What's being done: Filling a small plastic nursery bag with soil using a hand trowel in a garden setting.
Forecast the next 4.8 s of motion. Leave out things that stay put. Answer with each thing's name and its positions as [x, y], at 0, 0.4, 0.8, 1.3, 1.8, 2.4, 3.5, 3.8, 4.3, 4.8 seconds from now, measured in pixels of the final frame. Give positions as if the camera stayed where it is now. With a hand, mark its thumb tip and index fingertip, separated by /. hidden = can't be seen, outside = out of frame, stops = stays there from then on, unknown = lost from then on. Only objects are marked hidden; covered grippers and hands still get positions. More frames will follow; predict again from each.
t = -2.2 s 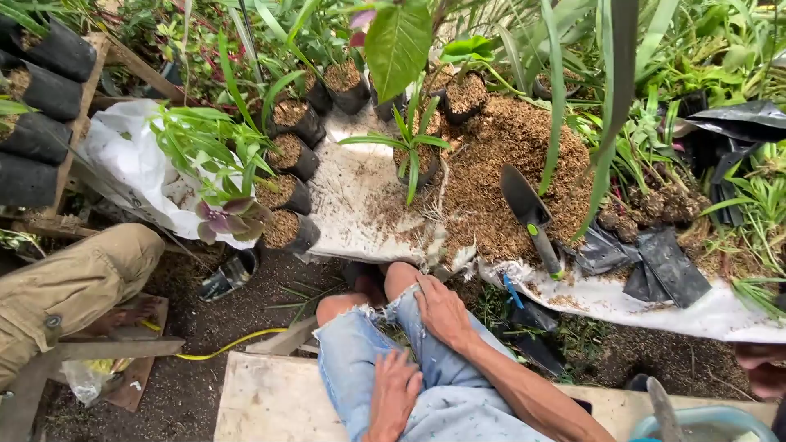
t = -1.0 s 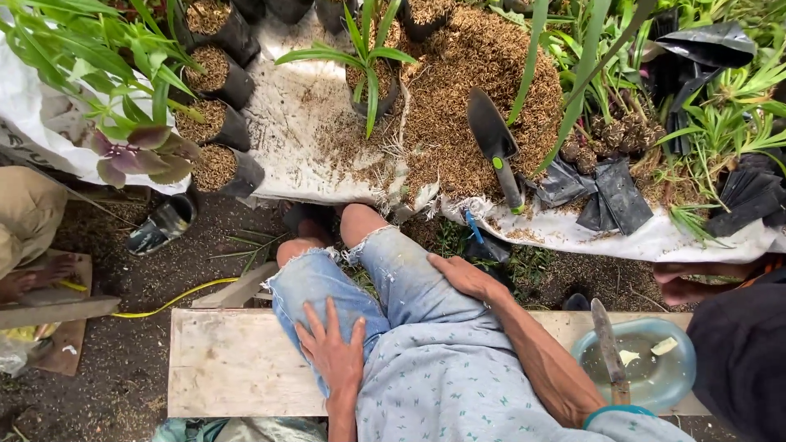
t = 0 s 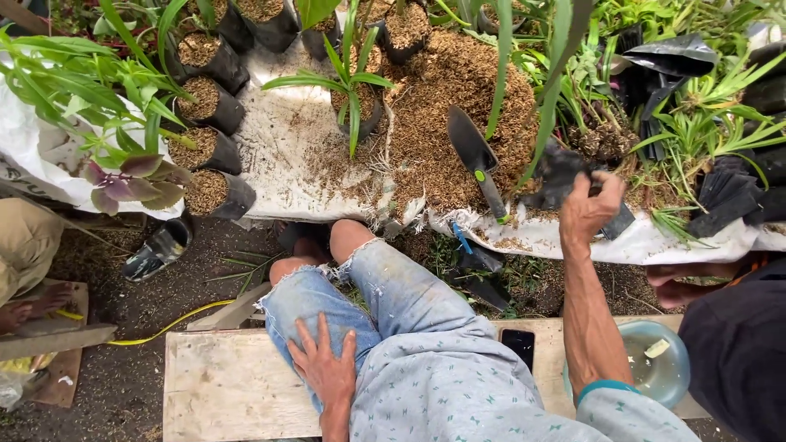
black plastic nursery bag: [562, 176] [567, 169] [414, 259] [397, 277] [375, 261] [379, 260] [400, 273] [398, 273] [379, 241] [372, 235]
left hand: [351, 333]/[320, 315] [348, 330]/[321, 313] [380, 277]/[385, 267] [364, 281]/[368, 278] [355, 283]/[356, 275] [376, 281]/[376, 263] [359, 274]/[355, 257] [356, 276]/[357, 261] [351, 251]/[355, 240] [360, 247]/[364, 239]
right hand: [590, 177]/[590, 180] [597, 198]/[607, 198] [443, 249]/[443, 244] [422, 257]/[419, 253] [390, 271]/[386, 245] [371, 282]/[356, 279] [379, 278]/[363, 273] [381, 281]/[364, 275] [389, 250]/[380, 253] [389, 246]/[387, 250]

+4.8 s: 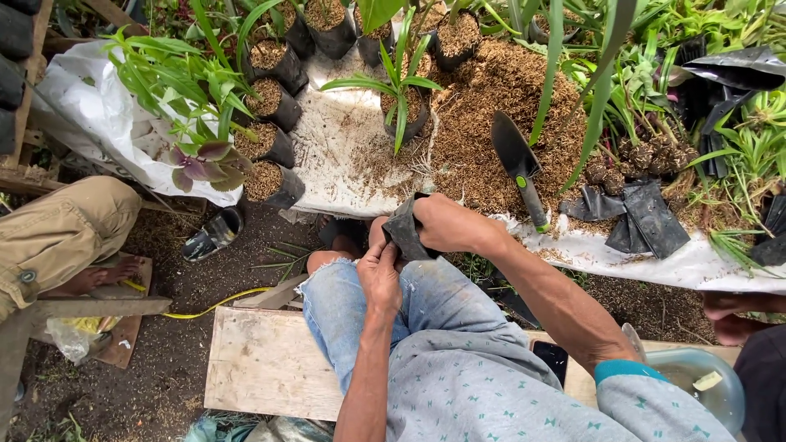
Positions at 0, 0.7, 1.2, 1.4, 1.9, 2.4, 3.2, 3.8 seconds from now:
black plastic nursery bag: [407, 228] [421, 204] [419, 177] [415, 181] [403, 184] [387, 192] [389, 201] [401, 190]
black hand trowel with green-accented handle: [518, 171] [518, 171] [518, 171] [518, 171] [518, 171] [518, 168] [477, 150] [496, 158]
left hand: [394, 241]/[399, 234] [382, 169]/[426, 193] [393, 161]/[423, 175] [399, 160]/[425, 168] [377, 172]/[402, 175] [364, 181]/[389, 180] [372, 193]/[394, 191] [381, 180]/[400, 183]
right hand: [422, 238]/[420, 243] [438, 222]/[425, 214] [425, 191]/[421, 191] [422, 193]/[420, 190] [492, 171]/[499, 157] [521, 199]/[531, 188] [488, 162]/[480, 161] [498, 186]/[496, 169]

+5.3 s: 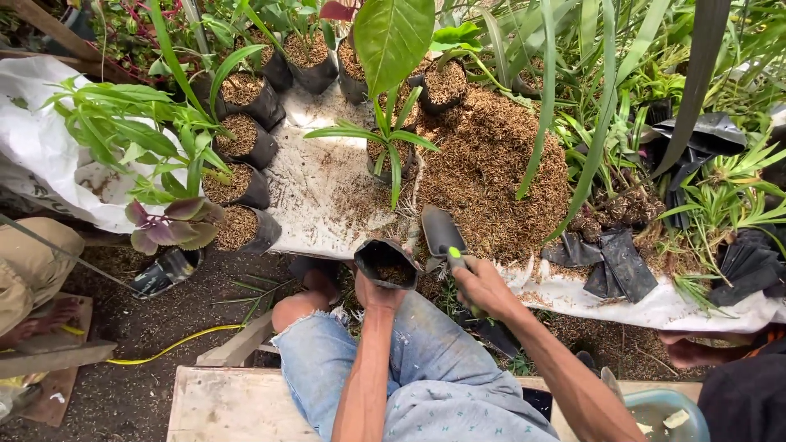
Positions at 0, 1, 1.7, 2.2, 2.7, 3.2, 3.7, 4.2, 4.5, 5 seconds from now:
black plastic nursery bag: [386, 264] [398, 243] [400, 242] [403, 240] [396, 238] [396, 243] [398, 240] stops
black hand trowel with green-accented handle: [450, 246] [475, 204] [463, 244] [417, 241] [446, 226] [446, 217] [436, 181] [461, 192] [475, 208] [434, 229]
left hand: [395, 239]/[397, 240] [365, 230]/[387, 227] [367, 222]/[393, 220] [370, 221]/[397, 222] [362, 220]/[392, 217] [360, 233]/[388, 228] [367, 219]/[391, 225] [358, 227]/[386, 225] [358, 223]/[390, 223] [358, 225]/[392, 220]
right hand: [454, 270]/[450, 269] [479, 232]/[479, 219] [507, 261]/[491, 251] [444, 255]/[445, 253] [489, 257]/[483, 247] [449, 233]/[444, 248] [432, 201]/[433, 194] [461, 222]/[469, 202] [498, 232]/[493, 210] [470, 244]/[467, 246]

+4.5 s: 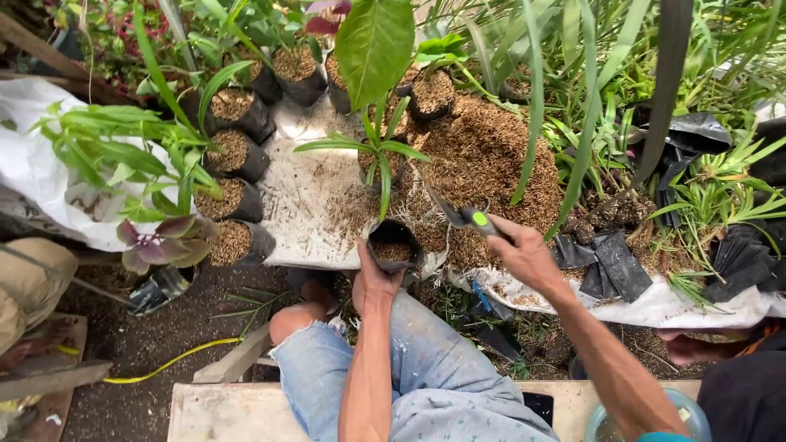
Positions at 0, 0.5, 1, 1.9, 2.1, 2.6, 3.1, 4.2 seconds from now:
black hand trowel with green-accented handle: [468, 216] [429, 239] [415, 236] [451, 248] [441, 227] [431, 192] [457, 215] [414, 250]
left hand: [352, 234]/[384, 233] [353, 236]/[387, 230] [356, 234]/[388, 233] [364, 247]/[376, 238] [376, 246]/[383, 236] [362, 242]/[376, 240] [348, 230]/[377, 227] [351, 231]/[382, 227]
right hand: [491, 239]/[486, 216] [464, 252]/[461, 254] [442, 250]/[444, 250] [457, 260]/[455, 262] [443, 243]/[440, 243] [426, 213]/[427, 205] [467, 242]/[466, 222] [442, 268]/[440, 268]

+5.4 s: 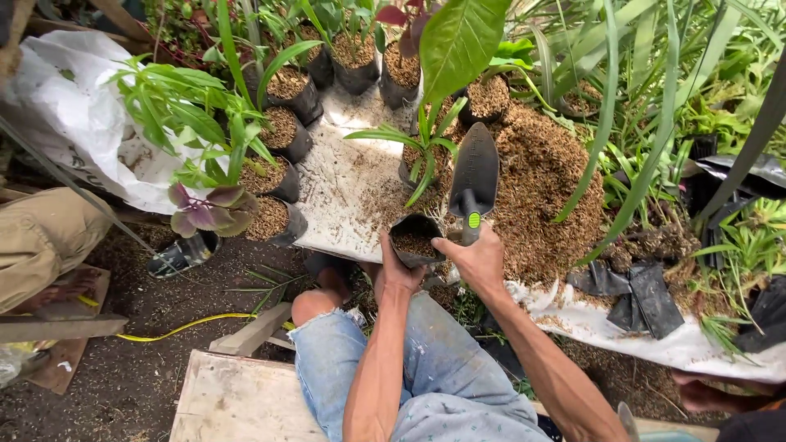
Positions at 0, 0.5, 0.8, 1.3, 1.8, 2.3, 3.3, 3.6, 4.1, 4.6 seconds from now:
black plastic nursery bag: [416, 241] [408, 229] stops
black hand trowel with green-accented handle: [473, 200] [468, 190] [467, 190] [491, 196] [448, 220] [437, 203] [432, 204] [447, 210] [433, 213] [436, 218]
left hand: [405, 223]/[419, 222] [385, 216]/[376, 216] [391, 221]/[388, 217] [395, 221]/[395, 216] [395, 218]/[397, 213] [398, 210]/[399, 209] [393, 227]/[395, 219] [407, 226]/[406, 221] [398, 212]/[401, 222] [397, 215]/[401, 217]
right hand: [438, 240]/[461, 235] [430, 222]/[442, 221] [433, 221]/[443, 220] [443, 200]/[439, 202] [419, 220]/[433, 210] [420, 212]/[422, 210] [421, 218]/[428, 212] [435, 218]/[434, 214] [422, 220]/[418, 216] [427, 232]/[421, 229]

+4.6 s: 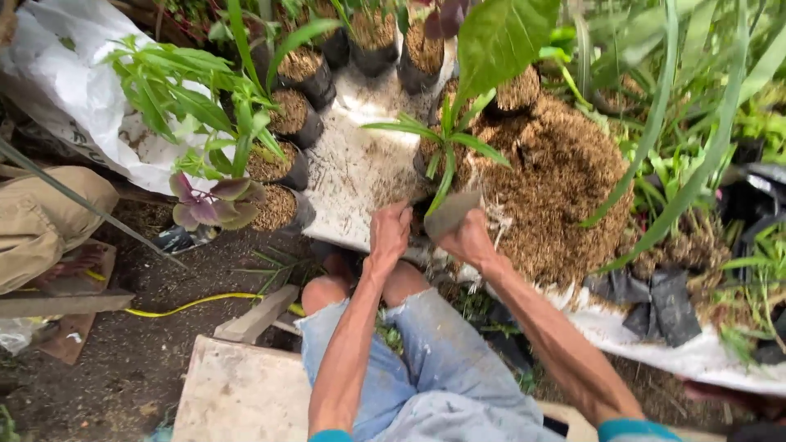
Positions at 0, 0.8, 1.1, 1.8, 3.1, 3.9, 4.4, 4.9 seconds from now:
black hand trowel with green-accented handle: [451, 217] [445, 200] [449, 202] [469, 204] [498, 248] [484, 191] [497, 205] [509, 250]
left hand: [409, 210]/[413, 211] [405, 211]/[409, 202] [407, 211]/[410, 206] [415, 226]/[405, 203] [421, 269]/[411, 257] [409, 270]/[408, 258] stops
right hand: [440, 232]/[434, 228] [440, 212]/[439, 209] [424, 218]/[430, 202] [446, 222]/[455, 218] [502, 264]/[489, 267] [474, 202]/[474, 204] [489, 226]/[485, 219] [524, 273]/[518, 278]

